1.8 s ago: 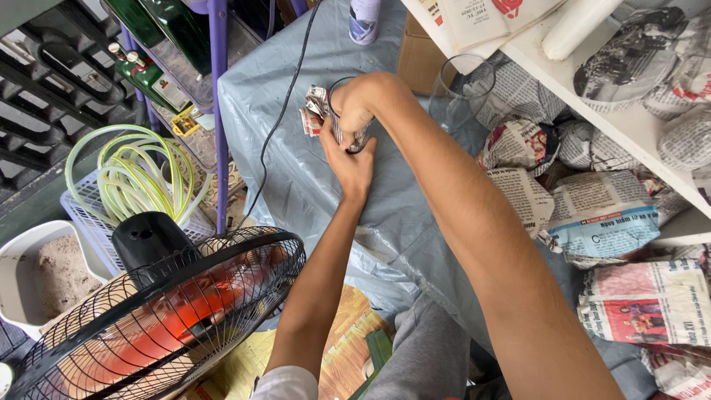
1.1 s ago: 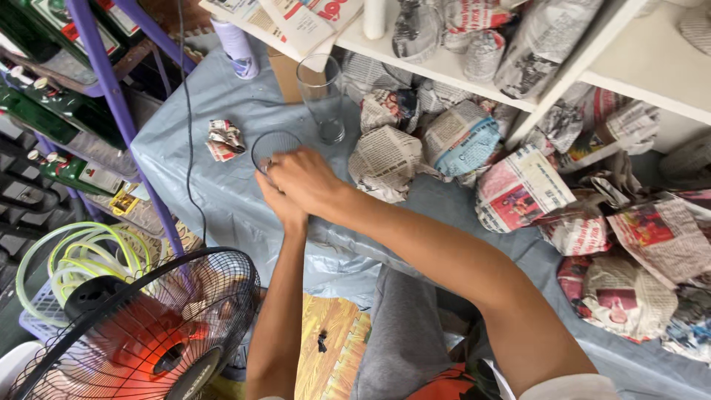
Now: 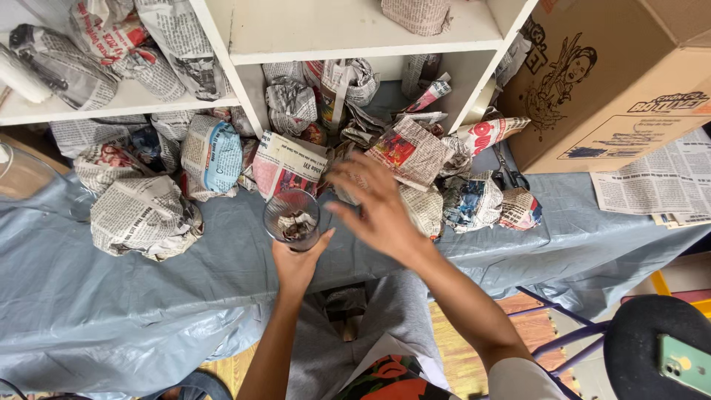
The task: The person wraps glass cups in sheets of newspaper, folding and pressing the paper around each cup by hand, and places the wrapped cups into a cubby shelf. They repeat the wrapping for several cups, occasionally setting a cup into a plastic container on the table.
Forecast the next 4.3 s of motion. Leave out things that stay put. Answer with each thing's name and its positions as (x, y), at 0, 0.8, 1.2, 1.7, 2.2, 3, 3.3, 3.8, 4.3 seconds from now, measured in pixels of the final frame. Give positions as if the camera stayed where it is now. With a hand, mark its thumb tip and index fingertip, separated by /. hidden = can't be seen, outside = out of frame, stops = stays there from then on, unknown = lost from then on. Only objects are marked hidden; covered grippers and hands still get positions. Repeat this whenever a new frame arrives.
newspaper piece with red picture: (409, 152) (399, 89) (398, 95) stops
newspaper sheet with red and blue print: (487, 134) (487, 134) (487, 134) (492, 138) (506, 135) (458, 252) (454, 309) (413, 296) (389, 293)
left hand: (330, 232)/(311, 218) (331, 240)/(314, 234) (332, 244)/(310, 231) (331, 243)/(310, 230) (332, 240)/(291, 216) (370, 329)/(365, 311) (369, 329)/(376, 307) (355, 325)/(344, 299) (317, 322)/(315, 294)
right hand: (329, 210)/(328, 178) (407, 117)/(415, 78) (458, 167)/(497, 128) (473, 135)/(491, 136) (502, 136)/(530, 122) (457, 280)/(462, 267) (430, 317)/(430, 291) (431, 306)/(419, 279) (436, 299)/(422, 279)

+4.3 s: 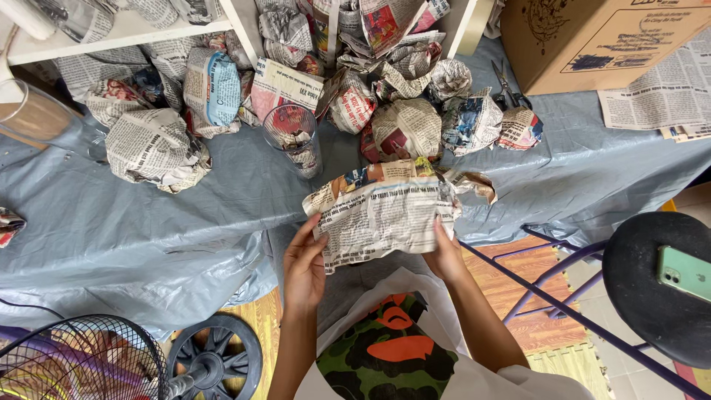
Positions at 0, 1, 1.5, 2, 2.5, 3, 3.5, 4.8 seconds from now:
clear glass cup: (293, 139) (293, 139) (293, 139) (291, 126) (289, 73) (253, 210) (247, 202) (270, 217)
small crumpled newspaper wad: (301, 153) (301, 153) (301, 153) (294, 136) (295, 98) (250, 199) (244, 200) (264, 217)
newspaper sheet with red and blue print: (387, 213) (326, 212) (292, 219) (275, 213) (266, 189) (262, 168) (271, 176) (270, 198)
left hand: (320, 242)/(317, 219) (252, 241)/(259, 228) (229, 242)/(242, 234) (208, 236)/(219, 228) (202, 207)/(211, 197) (203, 218)/(214, 211) (227, 244)/(241, 235) (299, 233)/(290, 220)
right hand: (435, 223)/(421, 207) (410, 217)/(404, 215) (369, 187)/(367, 174) (291, 163)/(304, 108) (285, 115)/(298, 53) (239, 220)/(255, 180) (242, 222)/(264, 183) (272, 232)/(274, 215)

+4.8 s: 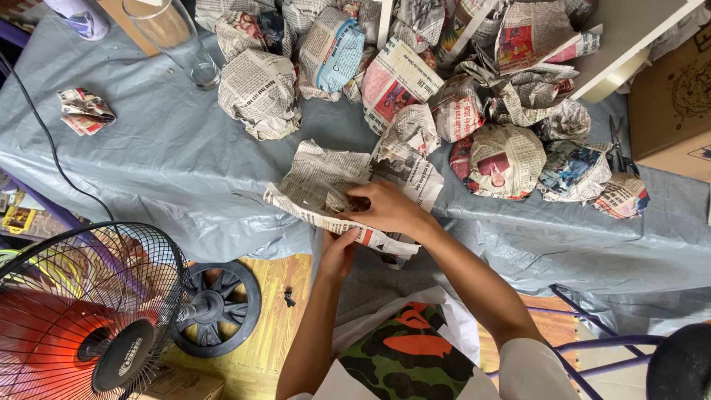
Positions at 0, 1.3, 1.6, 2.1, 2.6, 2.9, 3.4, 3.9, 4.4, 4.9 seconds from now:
clear glass cup: (347, 206) (345, 228) (339, 226) (331, 233) (330, 231) (334, 234) (337, 241) (346, 247) (339, 249) (339, 255)
newspaper sheet with red and blue print: (355, 189) (356, 195) (353, 196) (345, 207) (339, 215) (339, 217) (332, 228) (340, 234) (331, 238) (336, 243)
left hand: (357, 226)/(349, 209) (352, 223)/(351, 218) (343, 223)/(344, 215) (328, 242)/(336, 223) (342, 238)/(345, 225) (332, 247)/(338, 225) (317, 257)/(340, 226) (341, 262)/(354, 236) (330, 260)/(343, 245) (346, 283)/(341, 237)
right hand: (339, 219)/(342, 202) (371, 255)/(360, 229) (363, 246)/(357, 219) (353, 266)/(359, 232) (357, 274)/(359, 238) (362, 275)/(365, 239) (366, 285)/(371, 244) (378, 277)/(373, 255) (401, 246)/(394, 245) (391, 248)/(384, 230)

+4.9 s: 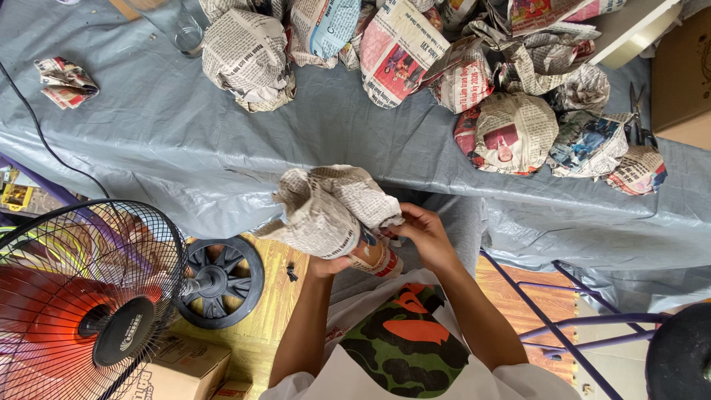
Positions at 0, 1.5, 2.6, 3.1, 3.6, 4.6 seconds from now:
clear glass cup: (339, 233) (381, 254) (367, 218) (366, 229) (367, 247) (386, 245)
newspaper sheet with red and blue print: (336, 220) (390, 242) (359, 204) (352, 217) (359, 232) (375, 230)
left hand: (346, 261)/(341, 214) (378, 297)/(391, 240) (365, 223)/(355, 200) (372, 243)/(376, 201) (352, 256)/(381, 217) (400, 259)/(400, 214)
right hand: (393, 225)/(386, 207) (422, 233)/(427, 177) (382, 261)/(405, 238) (382, 278)/(395, 236) (401, 264)/(400, 243) (402, 298)/(390, 257)

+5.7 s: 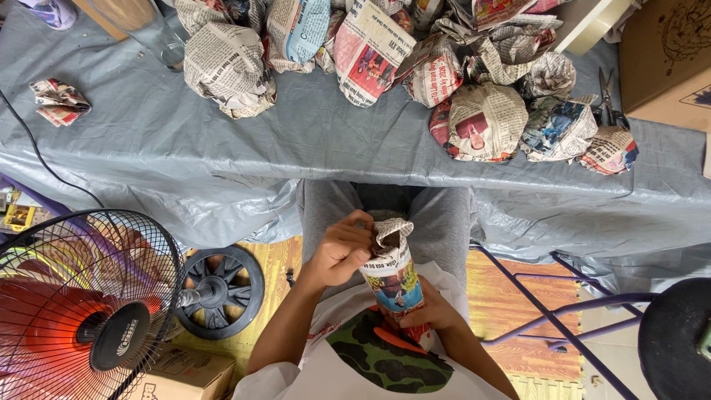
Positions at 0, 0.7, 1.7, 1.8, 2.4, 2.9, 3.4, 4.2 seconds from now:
clear glass cup: (392, 278) (397, 318) (391, 245) (390, 242) (393, 164) (373, 129) (381, 138) (375, 144)
newspaper sheet with red and blue print: (392, 278) (397, 321) (391, 245) (390, 242) (393, 164) (373, 129) (381, 138) (375, 144)
left hand: (370, 252)/(359, 261) (366, 329)/(365, 302) (402, 236)/(379, 236) (392, 226)/(382, 225) (399, 190)/(405, 123) (401, 140)/(379, 94) (411, 131)/(400, 101) (403, 140)/(404, 128)
right hand: (406, 324)/(383, 281) (410, 377)/(363, 344) (381, 289)/(388, 245) (386, 284)/(390, 236) (419, 178)/(392, 140) (380, 133)/(373, 91) (401, 136)/(402, 120) (450, 102)/(446, 79)

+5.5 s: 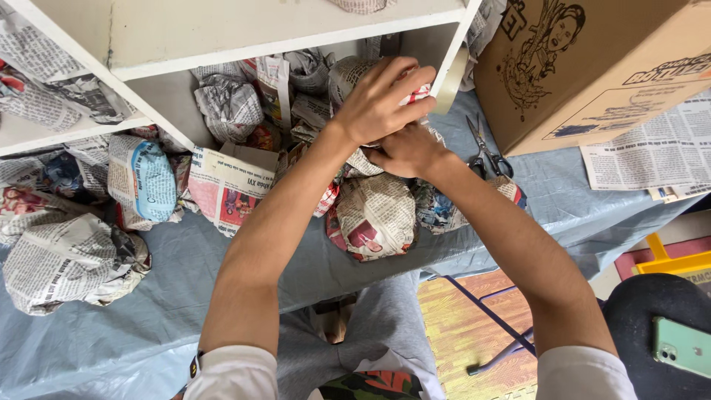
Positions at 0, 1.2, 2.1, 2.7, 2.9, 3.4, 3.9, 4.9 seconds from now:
clear glass cup: (372, 84) hidden (350, 54) stops
newspaper sheet with red and blue print: (372, 84) hidden (350, 54) stops
folded black-and-white newspaper sheet: (485, 27) (485, 27) (472, 8) (442, 171) (359, 223) (288, 237) (295, 240) (290, 263)
left hand: (423, 103)/(421, 98) (380, 36)/(348, 50) (357, 292)/(359, 270) (355, 285)/(349, 241) (374, 288)/(314, 225) (262, 270)/(281, 242) (240, 279)/(281, 239) (214, 333)/(194, 318)
right hand: (374, 158)/(378, 143) (358, 147)/(372, 133) (461, 27)/(470, 16) (467, 218)/(467, 216) (390, 267)/(379, 266) (335, 291)/(341, 254) (338, 281)/(331, 273) (337, 345)/(329, 339)

